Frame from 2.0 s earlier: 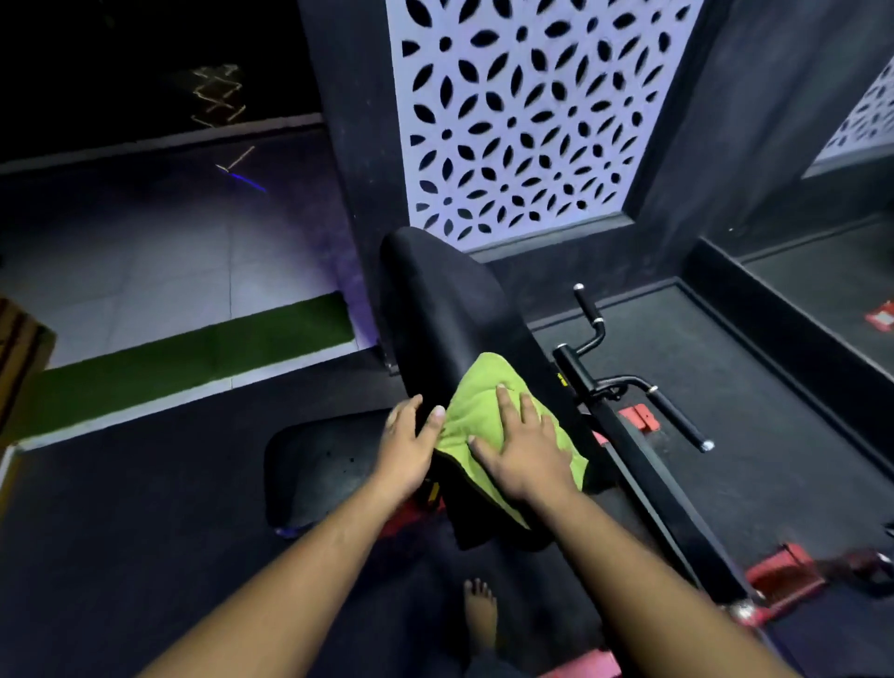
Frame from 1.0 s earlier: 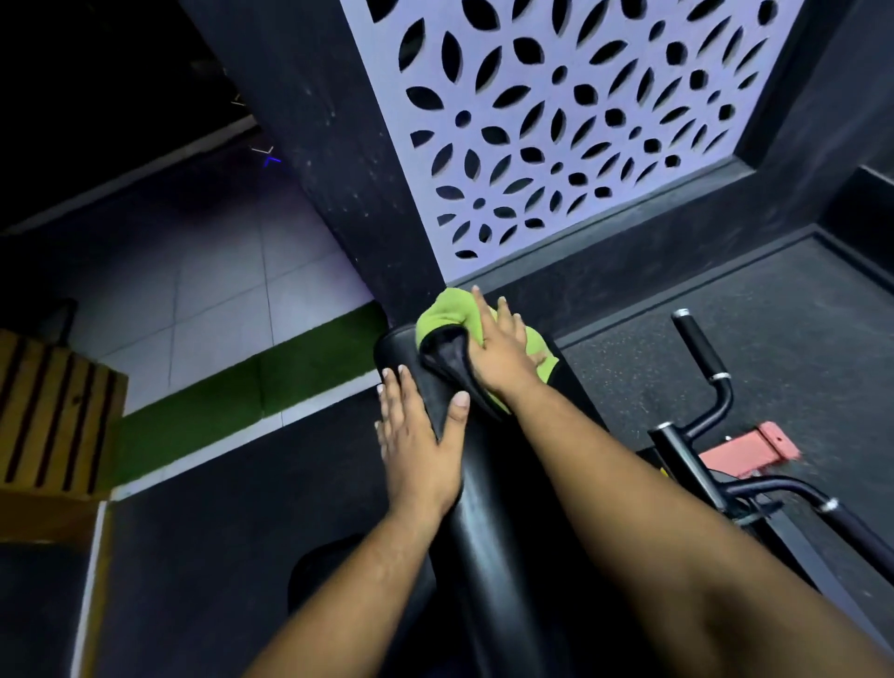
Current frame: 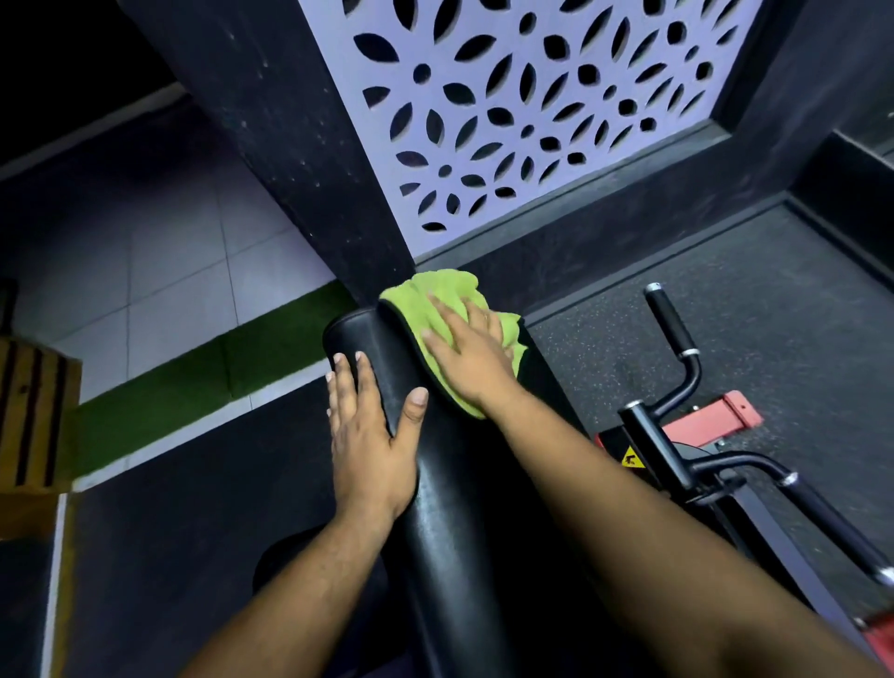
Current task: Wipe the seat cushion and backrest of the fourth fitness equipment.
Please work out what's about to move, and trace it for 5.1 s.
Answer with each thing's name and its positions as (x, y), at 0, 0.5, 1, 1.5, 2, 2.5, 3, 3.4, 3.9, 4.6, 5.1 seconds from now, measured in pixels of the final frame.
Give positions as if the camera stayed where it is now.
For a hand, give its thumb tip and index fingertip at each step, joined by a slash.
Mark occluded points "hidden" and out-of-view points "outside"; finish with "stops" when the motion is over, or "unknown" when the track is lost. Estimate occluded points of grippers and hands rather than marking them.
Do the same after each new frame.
green cleaning cloth: (450, 331) (464, 384) (478, 412) (493, 418) (504, 415) (515, 443) (562, 562) (506, 453) (572, 447) (560, 551) outside
left hand: (416, 389)/(358, 350) (415, 393)/(358, 350) (409, 395)/(356, 351) (406, 398)/(352, 353) (413, 392)/(358, 352) (433, 429)/(368, 367) (480, 521)/(410, 424) (481, 519)/(409, 422) (483, 507)/(423, 422) (483, 528)/(426, 425) outside/(530, 565)
right hand: (421, 330)/(431, 292) (442, 398)/(443, 363) (446, 444)/(451, 384) (470, 447)/(472, 388) (475, 441)/(482, 385) (491, 470)/(505, 415) (526, 617)/(538, 525) (467, 483)/(480, 429) (539, 462)/(558, 423) (518, 600)/(529, 531) outside/(530, 662)

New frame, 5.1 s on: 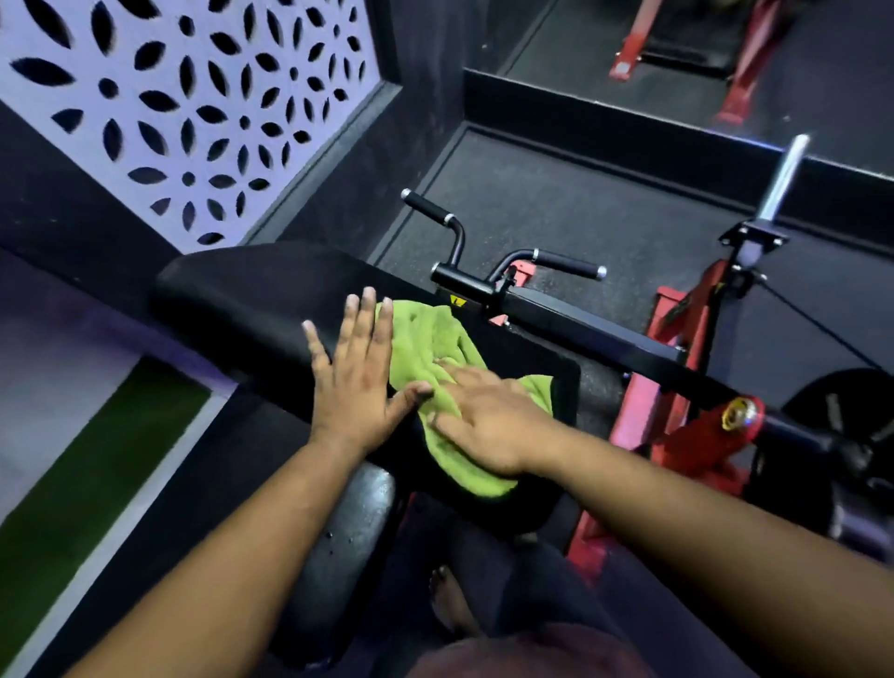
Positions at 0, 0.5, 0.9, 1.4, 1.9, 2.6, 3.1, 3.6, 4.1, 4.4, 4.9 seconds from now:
green cleaning cloth: (454, 389) (512, 341) (478, 404) (283, 663) outside (12, 643) (134, 479) (207, 368) (265, 372) (181, 341) (186, 347)
left hand: (434, 379)/(386, 307) (441, 387)/(409, 309) (417, 390)/(385, 306) (293, 602)/(326, 571) (203, 594)/(229, 569) (31, 496)/(107, 560) (96, 450)/(126, 416) (175, 330)/(164, 317) (168, 333)/(250, 298) (175, 312)/(239, 298) (164, 328)/(244, 313)
right hand: (430, 411)/(428, 374) (478, 339)/(495, 323) (447, 411)/(453, 373) outside/(357, 634) outside/(311, 663) outside (181, 553)/(169, 569) (263, 374)/(303, 384) (256, 331)/(302, 377) (176, 323)/(207, 359) (157, 311)/(240, 367)

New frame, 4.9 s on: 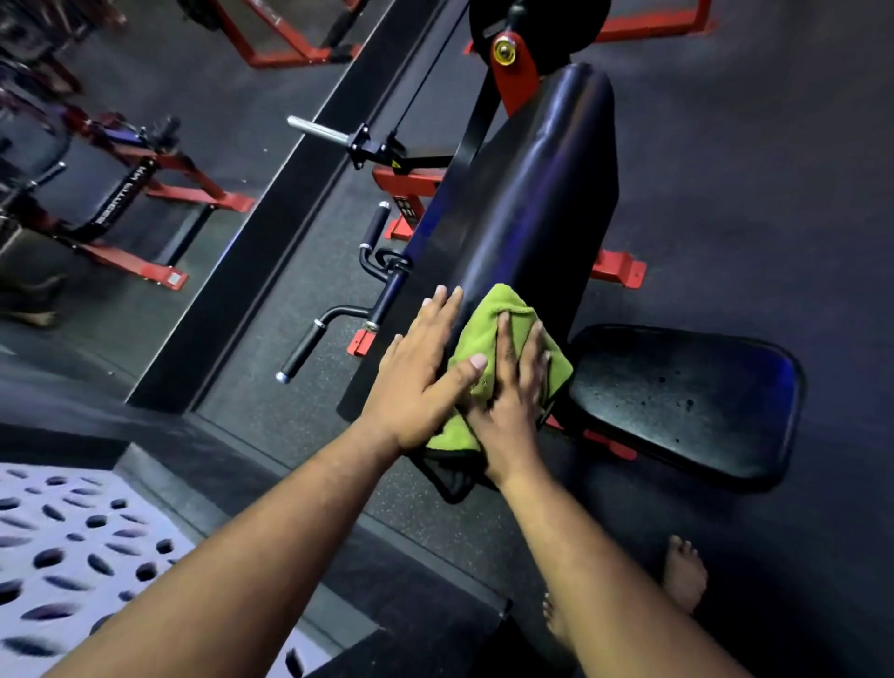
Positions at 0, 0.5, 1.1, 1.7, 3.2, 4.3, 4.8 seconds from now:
green cleaning cloth: (496, 369) (526, 434) (544, 293) (596, 156) (585, 213) (588, 126) (522, 258)
left hand: (480, 351)/(456, 286) (498, 366)/(470, 294) (516, 298)/(488, 236) (607, 173)/(565, 123) (604, 166)/(547, 118) (590, 152)/(529, 108) (471, 324)/(401, 287)
right hand: (456, 377)/(512, 319) (515, 396)/(545, 379) (513, 276)/(540, 242) (586, 112)/(611, 95) (560, 227)/(590, 184) (563, 147)/(564, 102) (477, 298)/(478, 241)

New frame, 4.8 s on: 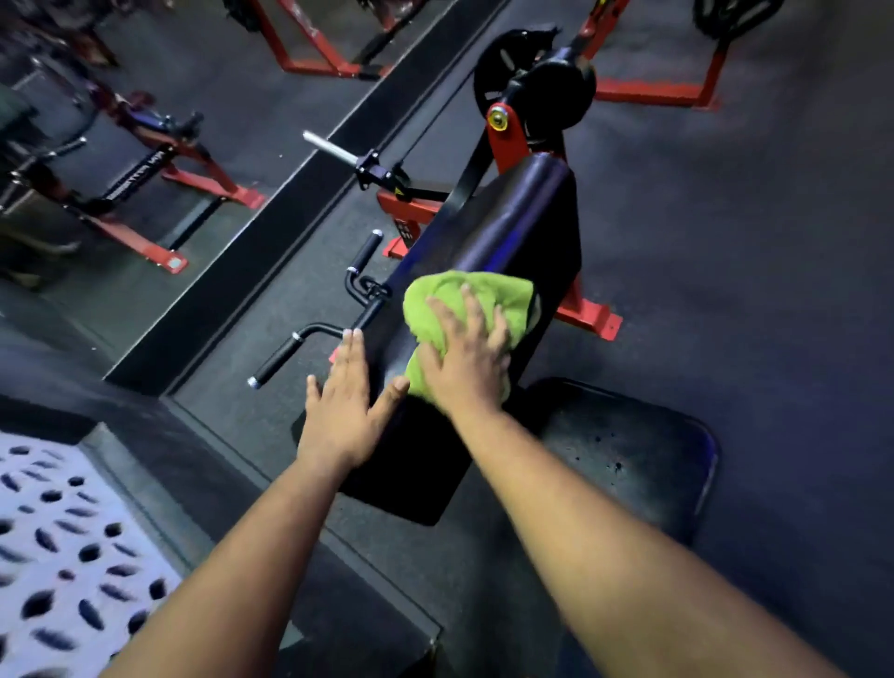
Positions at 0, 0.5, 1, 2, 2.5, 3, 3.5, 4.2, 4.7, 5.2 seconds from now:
green cleaning cloth: (465, 322) (439, 561) (667, 571) (587, 411) (572, 408) (583, 410) (585, 415) (549, 419) (544, 434) (666, 432)
left hand: (404, 376)/(356, 330) (409, 564)/(417, 538) (649, 536)/(651, 516) (610, 470)/(567, 466) (610, 469)/(567, 467) (610, 467)/(566, 469) (610, 464)/(565, 471) (610, 458)/(559, 477) (625, 494)/(575, 514) (661, 510)/(604, 528)
right hand: (421, 350)/(430, 301) (438, 591)/(406, 522) (674, 529)/(646, 449) (566, 431)/(543, 407) (550, 421)/(530, 400) (565, 432)/(539, 410) (572, 447)/(543, 426) (534, 457)/(505, 438) (531, 471)/(504, 451) (686, 464)/(635, 451)

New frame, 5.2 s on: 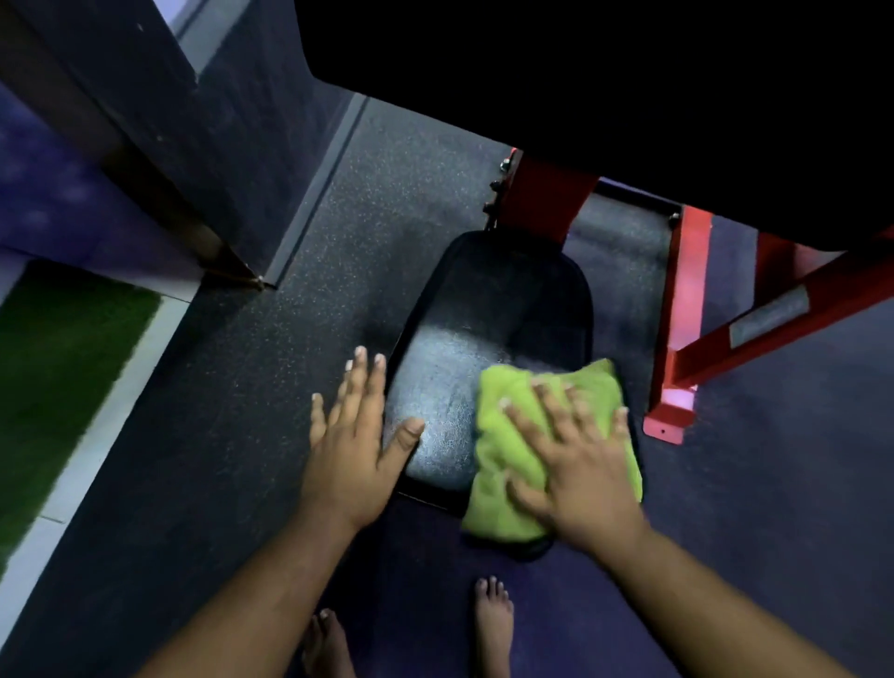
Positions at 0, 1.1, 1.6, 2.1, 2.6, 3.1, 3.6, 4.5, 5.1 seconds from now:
green cleaning cloth: (549, 447) (546, 380) (533, 387) (537, 286) (450, 374) (569, 631) hidden hidden hidden
left hand: (415, 418)/(375, 354) (453, 402)/(395, 346) (457, 395)/(402, 345) (469, 408)/(423, 347) (359, 397)/(342, 336) (410, 633)/(410, 495) unknown
right hand: (504, 481)/(504, 404) (496, 392)/(493, 334) (503, 433)/(474, 372) (507, 279)/(523, 236) (363, 396)/(390, 342) (518, 611)/(563, 541) unknown

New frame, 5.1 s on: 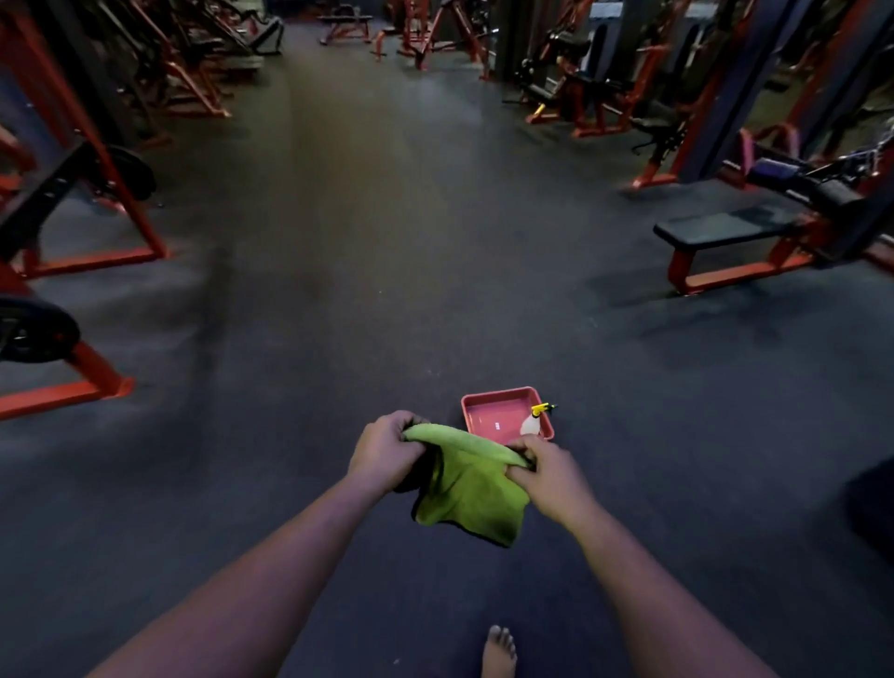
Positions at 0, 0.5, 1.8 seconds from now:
green cleaning cloth: (468, 482) (509, 363) (501, 389)
left hand: (414, 450)/(433, 435) (510, 348)/(511, 368) (496, 400)/(493, 400)
right hand: (505, 475)/(502, 456) (508, 368)/(508, 359) (510, 399)/(502, 394)

